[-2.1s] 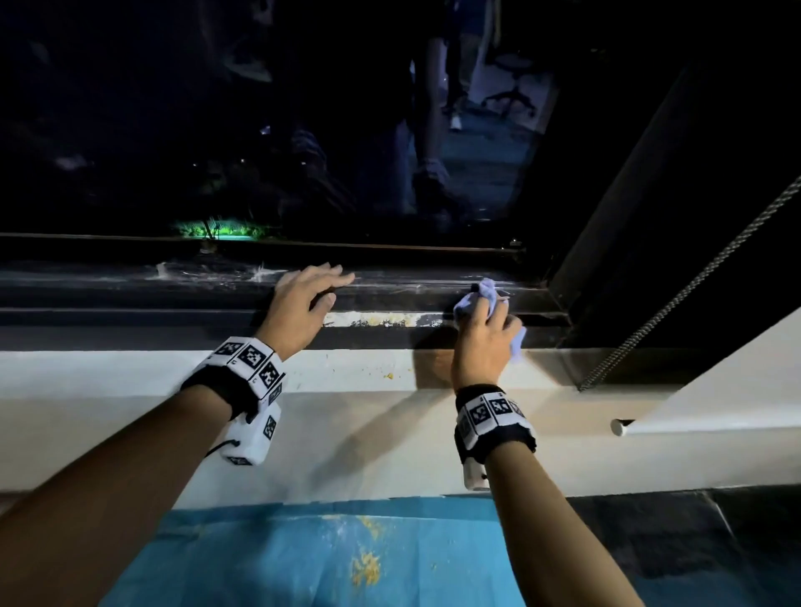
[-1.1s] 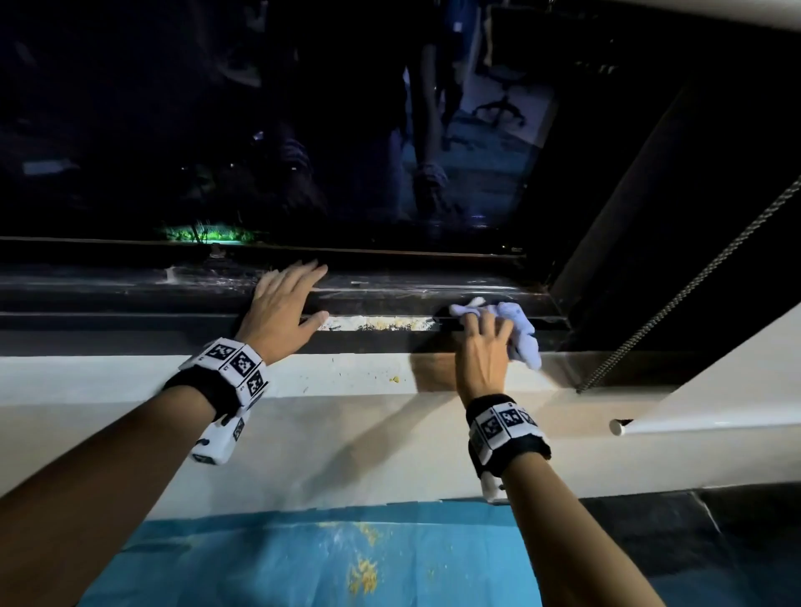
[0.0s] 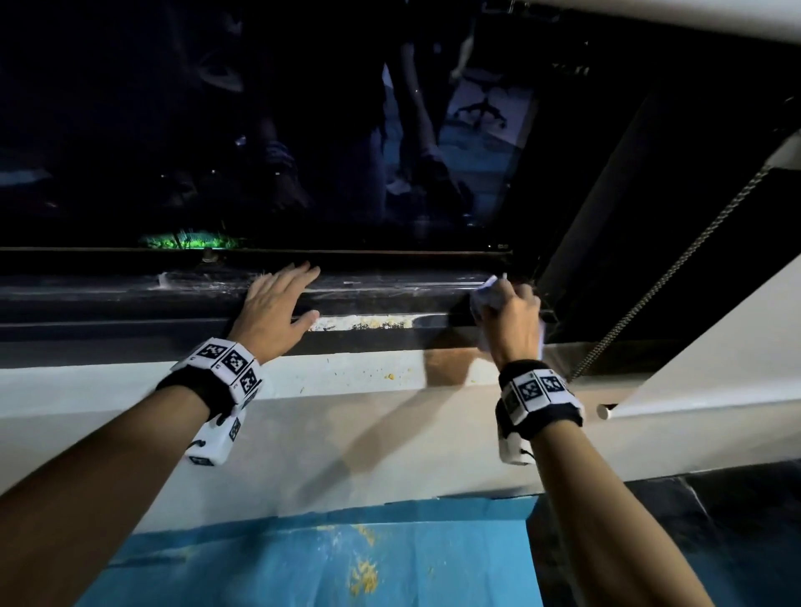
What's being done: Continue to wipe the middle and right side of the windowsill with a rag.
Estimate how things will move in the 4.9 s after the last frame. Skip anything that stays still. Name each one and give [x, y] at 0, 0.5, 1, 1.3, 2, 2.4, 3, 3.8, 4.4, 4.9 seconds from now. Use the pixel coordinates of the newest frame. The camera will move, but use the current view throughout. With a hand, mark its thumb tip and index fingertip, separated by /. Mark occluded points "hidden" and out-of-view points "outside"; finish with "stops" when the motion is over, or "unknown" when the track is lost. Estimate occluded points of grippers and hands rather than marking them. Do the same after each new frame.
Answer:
light blue rag: [493, 303] [452, 325] [495, 327] [423, 321] [406, 325] [403, 322] [353, 309] [341, 319] [324, 318] [260, 327]
left hand: [317, 307]/[315, 264] [317, 310]/[314, 265] [316, 310]/[315, 265] [315, 311]/[316, 264] [302, 315]/[315, 266] [257, 286]/[262, 243] [240, 296]/[232, 250] [240, 297]/[232, 250] [236, 300]/[233, 253] [209, 291]/[232, 252]
right hand: [486, 310]/[491, 290] [403, 336]/[397, 322] [447, 336]/[454, 313] [384, 328]/[384, 318] [365, 348]/[358, 327] [373, 335]/[373, 307] [340, 323]/[353, 297] [319, 325]/[323, 313] [312, 329]/[302, 312] [240, 334]/[232, 321]

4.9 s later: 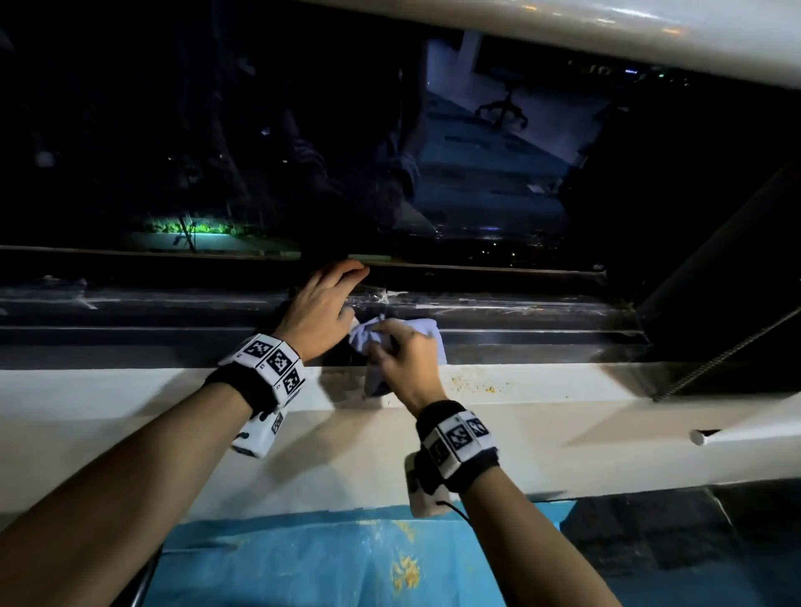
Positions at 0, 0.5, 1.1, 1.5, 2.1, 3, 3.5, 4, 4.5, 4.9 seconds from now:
light blue rag: [396, 343] [432, 344] [462, 345] [324, 344] [349, 348] [89, 326] outside [1, 330] [118, 335] [192, 337]
left hand: [342, 305]/[363, 267] [343, 299]/[368, 268] [286, 303]/[287, 265] [244, 323]/[268, 285] [229, 322]/[267, 281] [95, 315]/[90, 280] outside outside/[9, 335] [151, 352]/[132, 345] [171, 351]/[171, 323]
right hand: [377, 349]/[369, 336] [384, 351]/[383, 336] [435, 353]/[424, 323] [292, 376]/[282, 347] [315, 374]/[308, 337] [113, 284]/[78, 285] [140, 296]/[121, 282] [185, 279]/[163, 272] [274, 280]/[261, 274] [343, 282]/[331, 259]

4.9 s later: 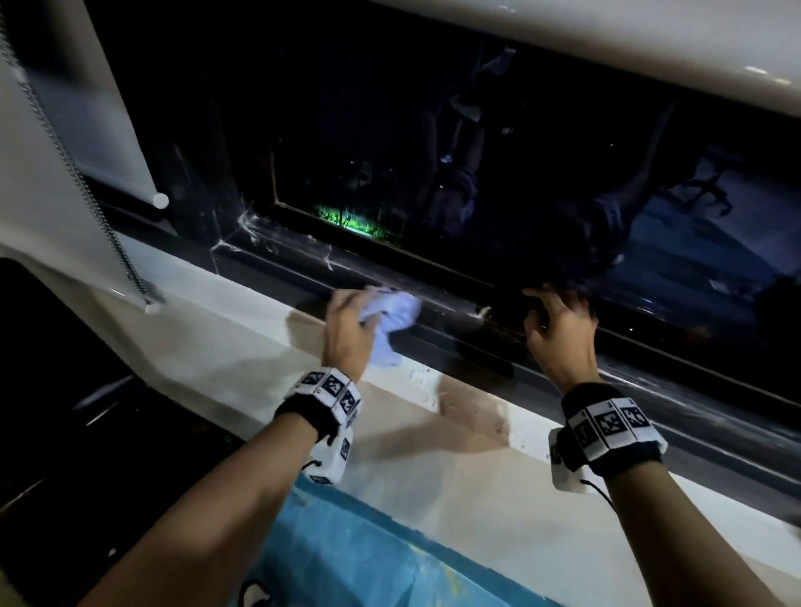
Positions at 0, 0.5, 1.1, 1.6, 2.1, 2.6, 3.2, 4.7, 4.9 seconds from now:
light blue rag: [388, 317] [468, 349] [488, 355] [609, 418] [769, 495] outside outside [729, 478] [732, 473]
left hand: [371, 321]/[378, 299] [470, 356]/[460, 352] [486, 365]/[480, 353] [623, 438]/[635, 425] [746, 476]/[756, 462] [727, 440]/[730, 406] [656, 426]/[669, 388] [569, 381]/[596, 347] [550, 370]/[574, 333]
right hand: [533, 318]/[526, 293] [526, 337]/[533, 292] [625, 383]/[620, 350] [656, 433]/[648, 381] [752, 495]/[798, 453] outside outside [733, 513]/[747, 496] [698, 482]/[737, 484]

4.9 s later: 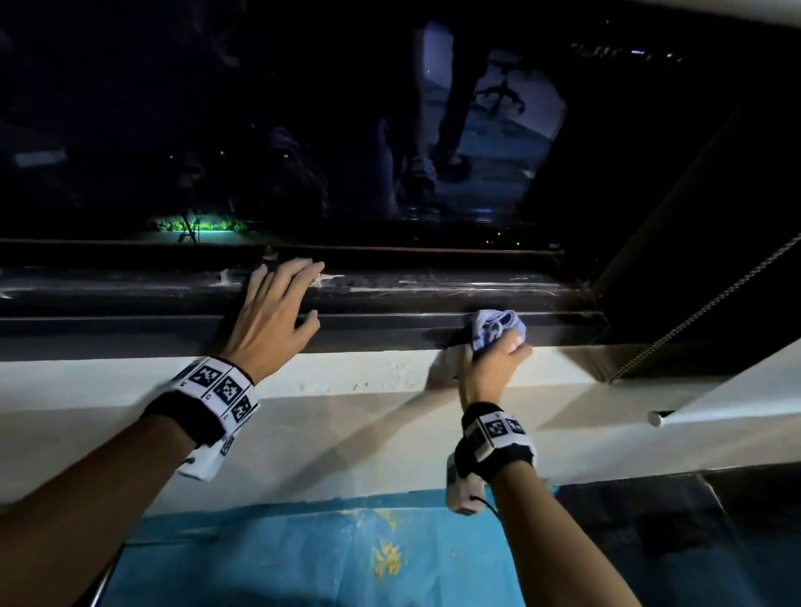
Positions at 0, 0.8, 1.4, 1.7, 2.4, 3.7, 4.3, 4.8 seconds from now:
light blue rag: [496, 329] [435, 344] [448, 314] [339, 328] [363, 340] [345, 362] [297, 364] [339, 361]
left hand: [311, 309]/[316, 264] [304, 306]/[312, 264] [299, 308]/[313, 265] [301, 310]/[313, 266] [298, 310]/[313, 265] [221, 358]/[236, 320] [221, 369]/[237, 320] [210, 371]/[236, 319]
right hand: [474, 349]/[503, 336] [423, 352]/[449, 347] [444, 333]/[459, 320] [351, 356]/[346, 332] [368, 362]/[365, 339] [342, 398]/[340, 375] [294, 403]/[299, 382] [331, 392]/[336, 377]

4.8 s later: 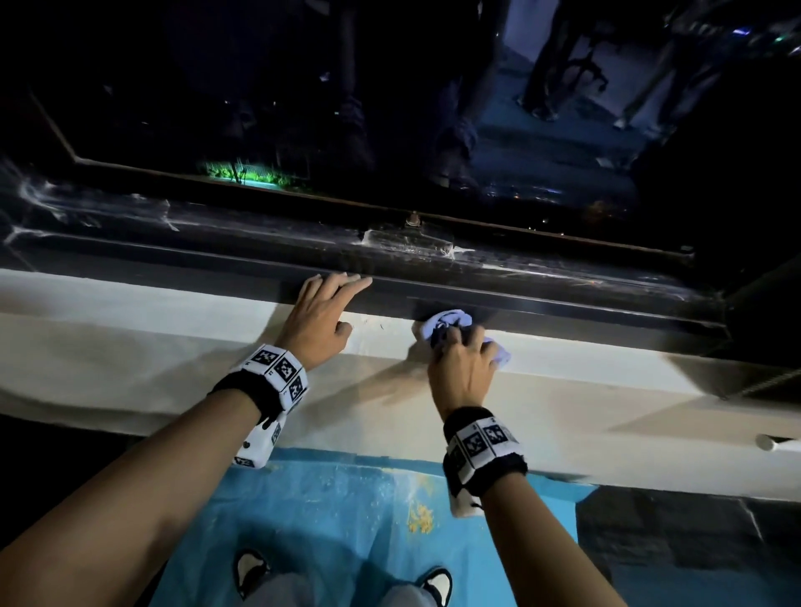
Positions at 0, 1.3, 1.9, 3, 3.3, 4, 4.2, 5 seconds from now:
light blue rag: [453, 333] [351, 326] [193, 301] [54, 286] [91, 291] [175, 312] [157, 304] [258, 314]
left hand: [336, 323]/[366, 278] [305, 328]/[312, 305] [205, 293]/[184, 266] [47, 293]/[38, 268] [122, 295]/[88, 277] [156, 314]/[157, 283] [181, 305]/[159, 290] [264, 326]/[250, 301]
right hand: [442, 362]/[447, 348] [357, 331]/[355, 324] [239, 291]/[214, 268] [260, 242]/[252, 206] [275, 283]/[257, 267] [361, 311]/[339, 280] [362, 313]/[338, 282] [445, 328]/[426, 297]

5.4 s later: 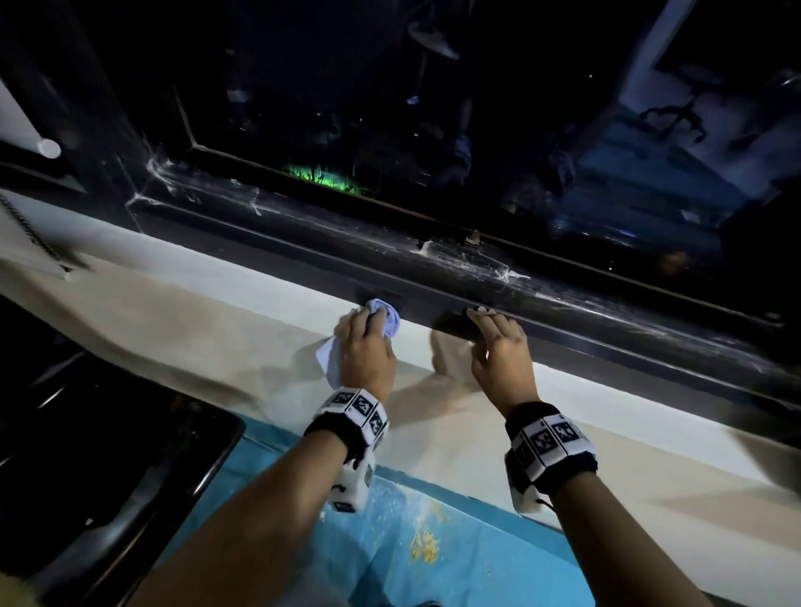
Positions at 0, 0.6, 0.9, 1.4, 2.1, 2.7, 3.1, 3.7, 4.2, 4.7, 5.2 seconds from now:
light blue rag: [369, 325] [385, 327] [476, 375] [427, 340] [483, 364] [533, 412] [501, 395] [600, 415] [628, 430] [735, 440] [699, 431]
left hand: [383, 343]/[382, 316] [397, 344]/[394, 323] [474, 384]/[479, 367] [426, 349]/[429, 337] [478, 369]/[493, 352] [567, 389]/[558, 363] [516, 352]/[512, 353] [525, 372]/[521, 365] [550, 400]/[538, 379] [543, 404]/[539, 379] [542, 402]/[539, 378]
right hand: [484, 356]/[472, 316] [527, 370]/[515, 328] [539, 370]/[518, 328] [546, 372]/[519, 330] [595, 391]/[578, 351] [532, 420]/[556, 377] [484, 405]/[491, 372] [606, 414]/[608, 409] [614, 448]/[621, 415] [726, 449]/[737, 459] [725, 436]/[715, 433]

